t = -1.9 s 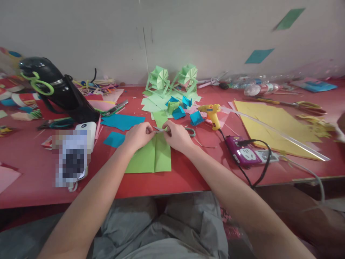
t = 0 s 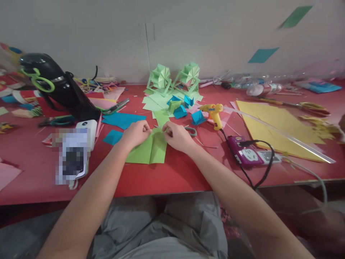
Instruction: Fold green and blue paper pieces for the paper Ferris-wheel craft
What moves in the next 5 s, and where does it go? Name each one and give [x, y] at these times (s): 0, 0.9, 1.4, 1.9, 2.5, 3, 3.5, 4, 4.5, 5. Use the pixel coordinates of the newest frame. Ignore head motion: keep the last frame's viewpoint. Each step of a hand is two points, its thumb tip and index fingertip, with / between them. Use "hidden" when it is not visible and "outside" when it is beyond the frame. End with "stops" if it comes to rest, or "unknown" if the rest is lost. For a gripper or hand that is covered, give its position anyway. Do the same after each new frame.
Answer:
light green paper sheet: [142, 150] [144, 148] [144, 148] [145, 148] [145, 146] [146, 146] [147, 143] stops
narrow green paper strip: [158, 147] [161, 141] [160, 141] [161, 141] [162, 136] [162, 136] [163, 134] [162, 134] [161, 130] [160, 131]
left hand: [151, 131]/[148, 132] [148, 132]/[146, 133] [149, 131]/[146, 132] [150, 129]/[147, 131] [149, 128]/[147, 130] [148, 132]/[147, 133] [149, 130]/[147, 132] [150, 134]/[146, 134] [152, 134]/[148, 134] [152, 139]/[147, 138]

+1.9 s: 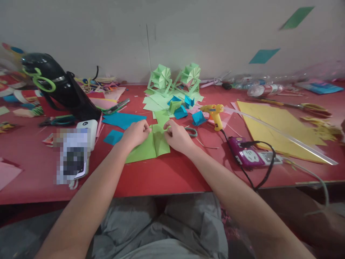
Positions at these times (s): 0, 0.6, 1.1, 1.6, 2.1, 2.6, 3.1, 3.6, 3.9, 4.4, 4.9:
light green paper sheet: [145, 148] [146, 146] [146, 146] [148, 143] [146, 144] [147, 142] [148, 143] [147, 143] [147, 142] [143, 138] [150, 130]
narrow green paper strip: [161, 141] [162, 136] [162, 136] [163, 134] [163, 134] [161, 130] [161, 131] [160, 131] [163, 129] [165, 122] [169, 124]
left hand: [150, 130]/[148, 132] [150, 128]/[147, 130] [149, 132]/[147, 133] [149, 130]/[148, 132] [150, 134]/[146, 134] [152, 134]/[148, 134] [152, 139]/[148, 138] [152, 140]/[148, 138] [153, 141]/[148, 139] [147, 135]/[138, 130] [153, 120]/[149, 120]
right hand: [167, 134]/[164, 129] [166, 133]/[167, 130] [167, 133]/[166, 130] [165, 133]/[168, 130] [168, 135]/[167, 132] [165, 135]/[170, 132] [166, 136]/[170, 133] [164, 139]/[170, 136] [170, 137]/[172, 132] [175, 122]/[173, 119] [160, 130]/[162, 129]

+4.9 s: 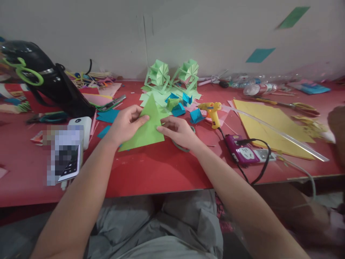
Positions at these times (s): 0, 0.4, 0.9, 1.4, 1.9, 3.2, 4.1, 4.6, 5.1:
light green paper sheet: [148, 128] [149, 116] [143, 105] [139, 103] [141, 104] [141, 104] [151, 111] [151, 110] [155, 113]
scissors with gray-green handles: [177, 141] [177, 137] [181, 132] [180, 126] stops
left hand: [151, 117]/[146, 117] [144, 115]/[134, 121] [138, 106]/[130, 115] [136, 105]/[130, 113] [139, 104]/[134, 112] [138, 104]/[132, 113] [147, 110]/[140, 118] [150, 109]/[142, 117] [152, 110]/[148, 116]
right hand: [157, 128]/[160, 127] [174, 132]/[175, 130] [188, 141]/[188, 138] [174, 139]/[180, 133] [172, 137]/[179, 137] [173, 137]/[181, 137] [171, 135]/[178, 138] stops

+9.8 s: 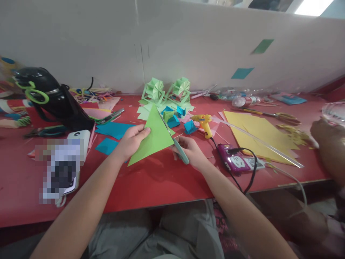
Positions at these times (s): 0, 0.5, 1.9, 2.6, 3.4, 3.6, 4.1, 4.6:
light green paper sheet: [155, 136] [155, 136] [158, 141] [160, 142] [152, 130] [157, 129] [152, 126] [157, 132]
scissors with gray-green handles: [174, 140] [174, 141] [174, 138] [175, 137] [171, 148] stops
left hand: [154, 129]/[154, 133] [154, 129]/[154, 133] [158, 134]/[157, 139] [160, 136]/[159, 140] [149, 126]/[146, 132] [159, 138]/[150, 120] [147, 125]/[147, 124] [150, 131]/[153, 129]
right hand: [168, 148]/[174, 147] [167, 148]/[174, 148] [170, 145]/[175, 146] [170, 142]/[176, 144] [158, 128]/[162, 134] [162, 127]/[168, 135] [163, 129]/[169, 138] [168, 130]/[165, 128]

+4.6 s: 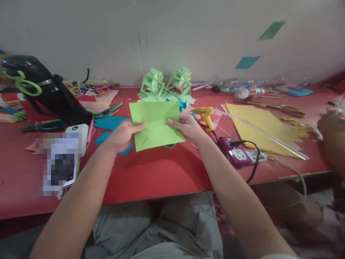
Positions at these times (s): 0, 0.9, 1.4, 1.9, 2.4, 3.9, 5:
light green paper sheet: [156, 124] [155, 131] [158, 140] [156, 138] [156, 138] [159, 128] [164, 122]
left hand: [149, 124]/[152, 122] [158, 127]/[155, 121] [158, 128]/[155, 125] [158, 127]/[153, 123] [157, 127]/[153, 123] [157, 123]/[153, 131] [160, 127]/[152, 134]
right hand: [167, 122]/[165, 121] [165, 114]/[162, 122] [160, 121]/[166, 128] [161, 119]/[170, 129] [162, 119]/[171, 129] [169, 112]/[175, 124] [176, 106]/[179, 118]

